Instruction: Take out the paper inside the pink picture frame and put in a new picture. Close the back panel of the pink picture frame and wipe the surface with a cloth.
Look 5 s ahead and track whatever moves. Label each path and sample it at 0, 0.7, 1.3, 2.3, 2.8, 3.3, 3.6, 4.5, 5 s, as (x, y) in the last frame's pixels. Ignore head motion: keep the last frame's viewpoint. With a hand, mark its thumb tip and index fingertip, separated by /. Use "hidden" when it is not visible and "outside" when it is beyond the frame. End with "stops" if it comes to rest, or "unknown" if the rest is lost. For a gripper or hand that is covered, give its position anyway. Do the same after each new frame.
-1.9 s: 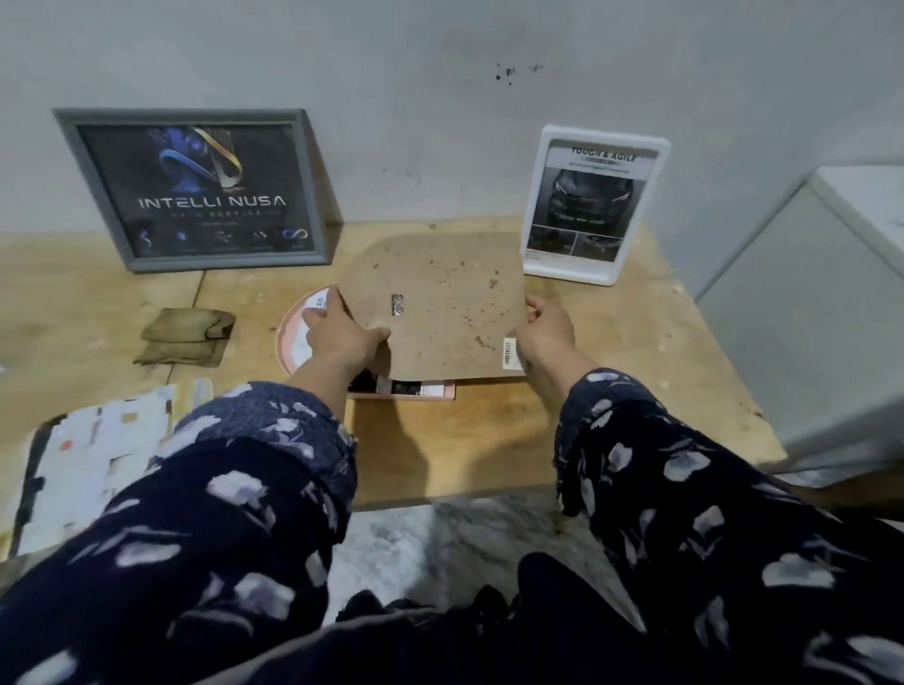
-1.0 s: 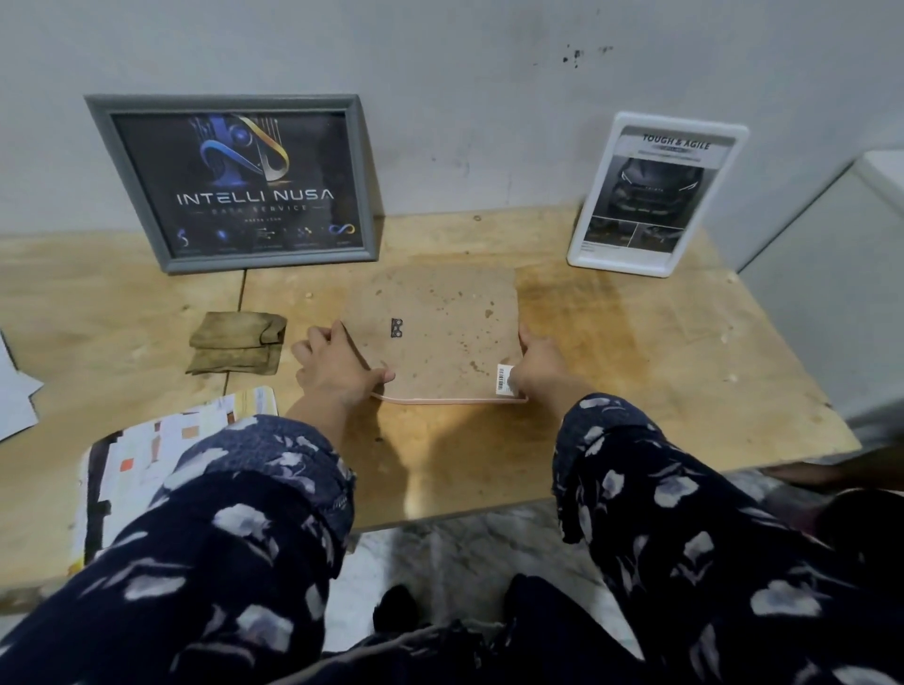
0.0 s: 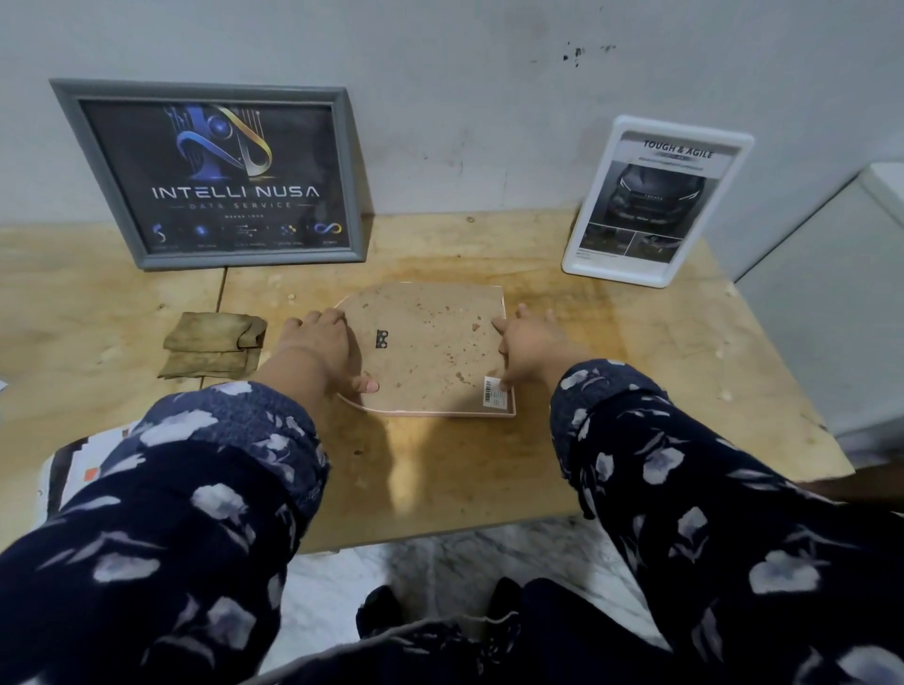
pink arched picture frame: (424, 353) (424, 353) (424, 353) (420, 340) (402, 246) (408, 338) (408, 351) (396, 347) (396, 347)
left hand: (378, 383)/(338, 320) (380, 388)/(371, 301) (378, 386)/(370, 301) (343, 324)/(324, 316) (342, 259)/(347, 277) (349, 343)/(339, 332) (339, 356)/(337, 342) (200, 378)/(171, 349) (203, 376)/(189, 358)
right hand: (500, 382)/(500, 331) (493, 357)/(479, 313) (496, 348)/(474, 295) (418, 390)/(408, 374) (430, 193)/(444, 188) (479, 319)/(474, 323) (461, 335)/(463, 343) (240, 327)/(244, 321) (219, 318)/(215, 329)

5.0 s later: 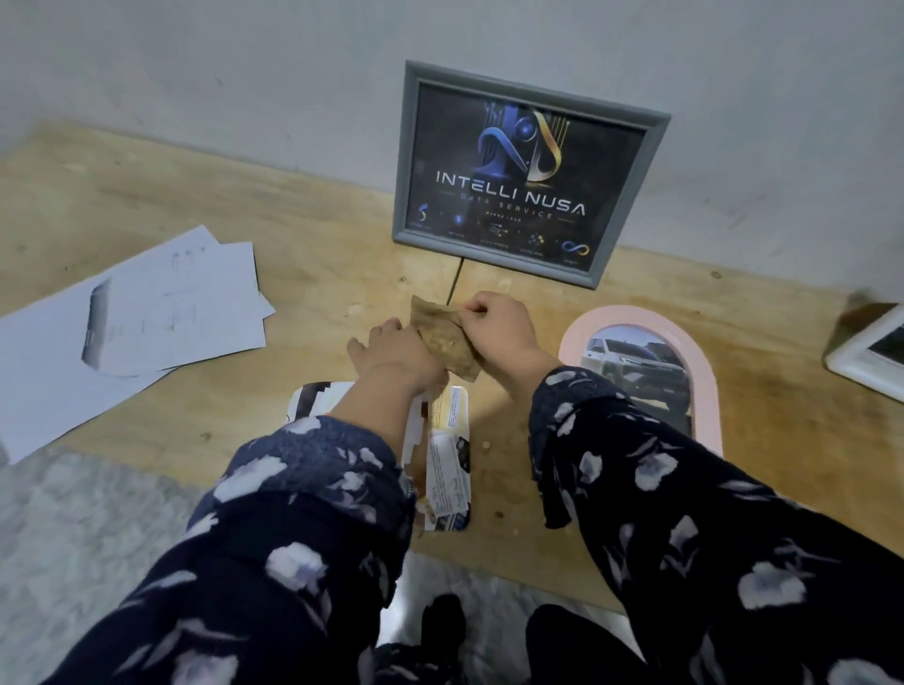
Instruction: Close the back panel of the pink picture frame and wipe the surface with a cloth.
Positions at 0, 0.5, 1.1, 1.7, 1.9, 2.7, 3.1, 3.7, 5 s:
folded brown cloth: (445, 338) (525, 329) (632, 373) (651, 297) (620, 307) (557, 452) (659, 354) (651, 323) (700, 505)
left hand: (433, 360)/(418, 336) (519, 284)/(527, 322) (614, 324)/(617, 339) (602, 475)/(553, 381) (599, 474)/(552, 381) (584, 466)/(537, 375) (608, 483)/(562, 384) (607, 473)/(560, 390) (605, 481)/(563, 387)
right hand: (465, 310)/(456, 319) (544, 317)/(526, 297) (630, 363)/(628, 370) (674, 312)/(661, 285) (640, 333)/(622, 301) (596, 474)/(559, 452) (688, 371)/(648, 343) (661, 333)/(644, 316) (725, 549)/(703, 513)

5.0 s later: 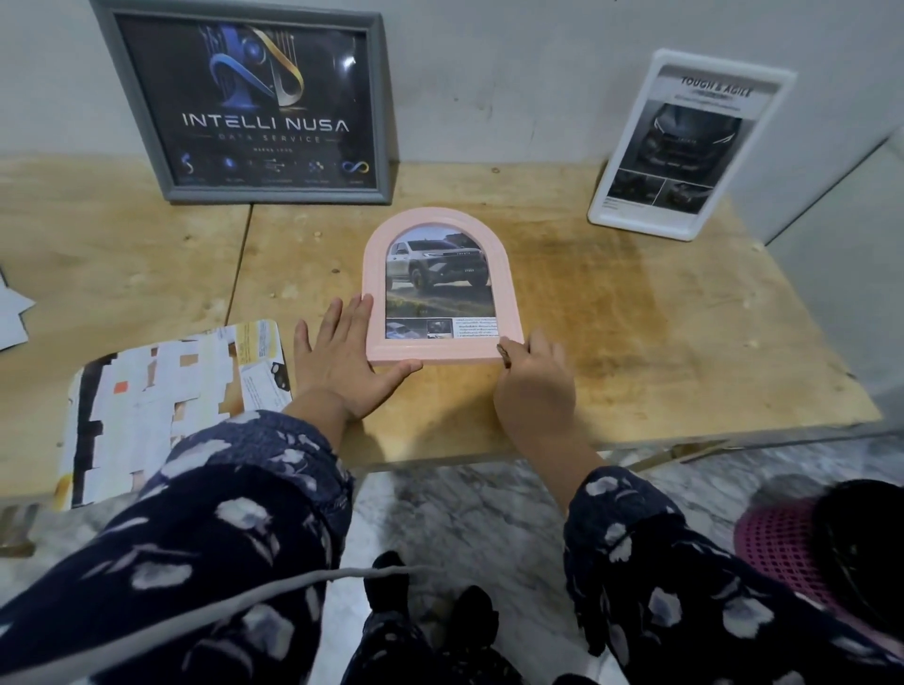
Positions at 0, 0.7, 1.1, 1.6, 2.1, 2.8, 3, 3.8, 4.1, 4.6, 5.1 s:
folded brown cloth: (506, 353) (394, 334) (429, 233) (415, 269) (420, 323) (400, 255) (398, 289) (440, 220) (438, 249) (449, 314) (462, 237)
right hand: (524, 377)/(507, 357) (398, 336)/(384, 322) (447, 242)/(421, 224) (434, 278)/(404, 263) (432, 314)/(413, 314) (428, 264)/(392, 245) (418, 298)/(393, 283) (458, 222)/(434, 211) (457, 263)/(437, 244) (463, 327)/(440, 309) (487, 236)/(461, 233)

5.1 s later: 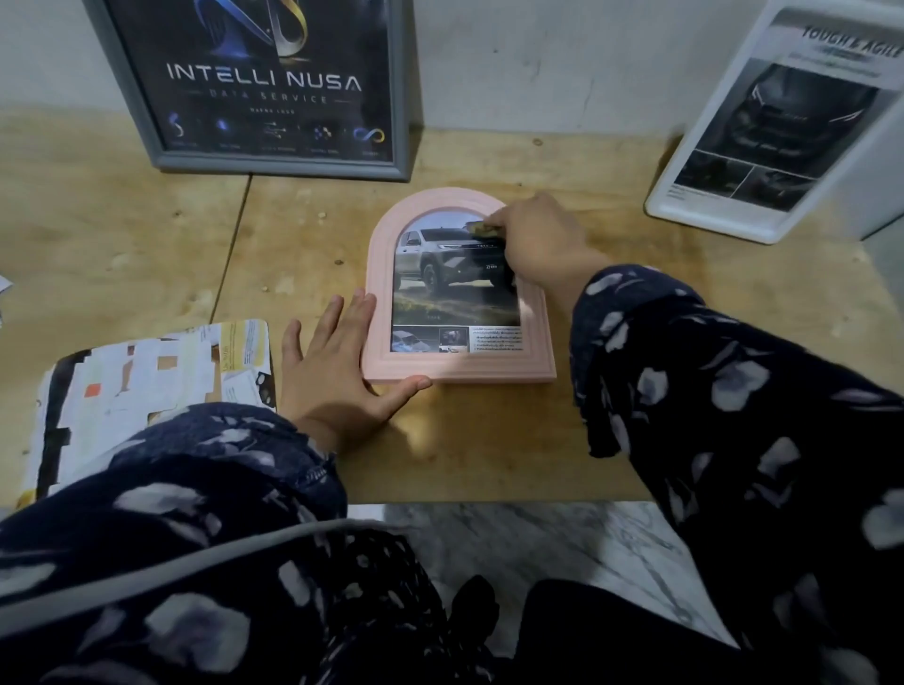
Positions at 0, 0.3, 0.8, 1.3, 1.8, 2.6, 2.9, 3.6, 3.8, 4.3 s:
pink arched picture frame: (456, 287) (456, 287) (456, 287) (456, 287) (456, 287) (438, 298) (324, 308) outside outside outside
folded brown cloth: (489, 229) (489, 255) (511, 325) (501, 338) (433, 331) (518, 279) (393, 283) (41, 194) (2, 156) hidden
left hand: (423, 373)/(369, 291) (425, 372)/(369, 292) (426, 374)/(371, 293) (425, 372)/(369, 291) (420, 371)/(369, 291) (344, 335)/(318, 301) (222, 345)/(257, 346) outside outside outside
right hand: (519, 231)/(489, 223) (516, 258)/(507, 260) (542, 322)/(503, 316) (526, 334)/(500, 340) (455, 311)/(424, 305) (514, 262)/(531, 241) (397, 261)/(416, 226) (96, 174)/(78, 148) (66, 170)/(34, 160) (21, 171)/(3, 189)

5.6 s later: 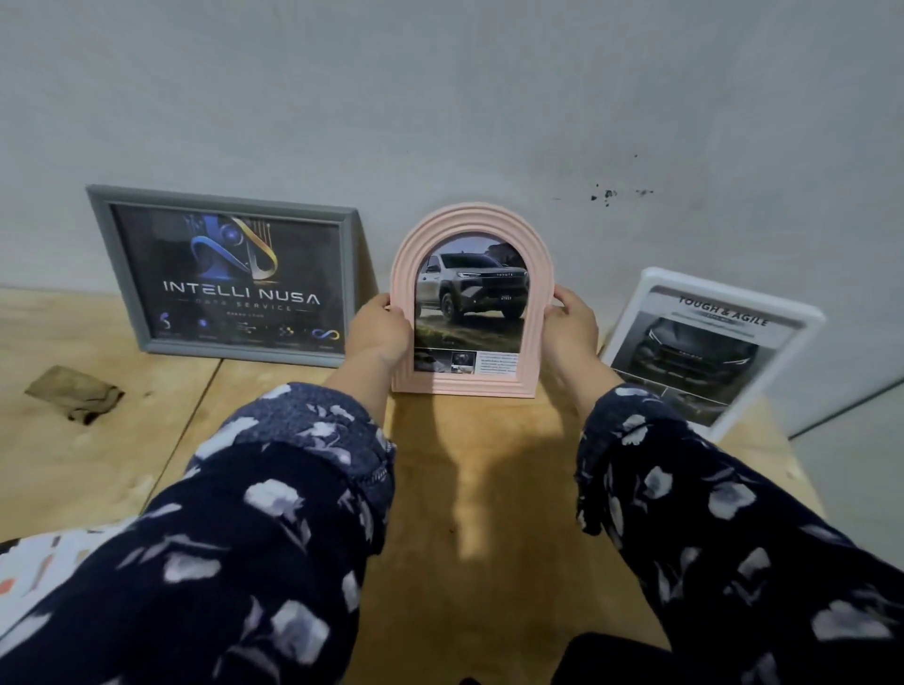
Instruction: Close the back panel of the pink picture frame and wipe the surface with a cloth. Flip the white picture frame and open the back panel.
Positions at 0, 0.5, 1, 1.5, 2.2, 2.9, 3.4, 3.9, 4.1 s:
white picture frame: (702, 353) (702, 353) (702, 353) (702, 353) (667, 345) (469, 460) (464, 550) (460, 561) (467, 553)
brown backing board with stand: hidden hidden hidden hidden hidden hidden (471, 528) (462, 549) (469, 540)
Tough & Agile car picture: (699, 353) (699, 353) (699, 353) (699, 353) (669, 344) (469, 470) hidden hidden hidden
left hand: (388, 305)/(398, 299) (395, 313)/(370, 287) (498, 378)/(499, 350) (609, 355)/(599, 312) (620, 361)/(585, 332) (380, 379)/(393, 382) (387, 500)/(383, 475) (392, 535)/(387, 498) (403, 534)/(387, 487)
right hand: (552, 306)/(539, 287) (541, 333)/(548, 314) (623, 455)/(640, 428) (771, 449)/(777, 409) (750, 390)/(731, 360) (556, 454)/(516, 394) (529, 592)/(503, 552) (546, 585)/(519, 547) (525, 596)/(552, 497)

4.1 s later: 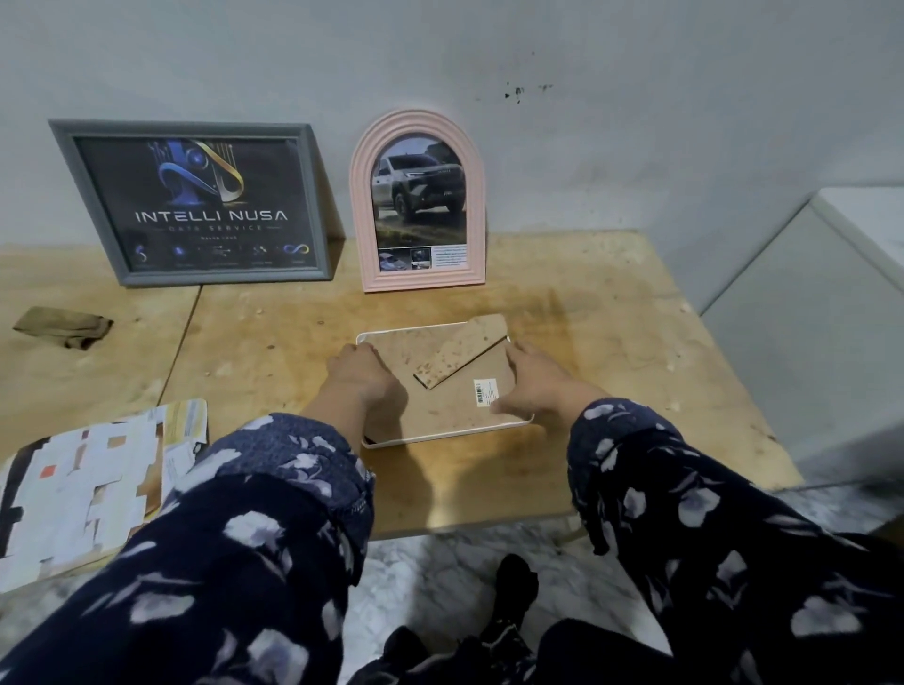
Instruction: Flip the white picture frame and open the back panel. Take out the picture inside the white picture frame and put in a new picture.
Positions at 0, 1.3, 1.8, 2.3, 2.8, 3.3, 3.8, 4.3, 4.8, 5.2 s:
brown backing board with stand: (442, 381) (439, 378) (435, 371) (441, 358) (545, 329) (605, 340) stops
Tough & Agile car picture: hidden hidden hidden (506, 337) (506, 337) (506, 337) (506, 337) (506, 337) (436, 374) (433, 375)
left hand: (389, 381)/(370, 355) (409, 347)/(373, 347) (409, 327)/(358, 303) (397, 296)/(366, 287) (504, 293)/(466, 274) (575, 349)/(542, 297) (531, 337)/(510, 304) (419, 398)/(371, 344) (417, 415)/(370, 341) (418, 413)/(368, 342)
right hand: (491, 410)/(504, 345) (493, 427)/(496, 347) (495, 429)/(497, 347) (500, 421)/(497, 351) (604, 388)/(614, 308) (657, 397)/(660, 344) (646, 361)/(648, 345) (458, 366)/(467, 320) (463, 372)/(483, 308) (478, 366)/(465, 318)

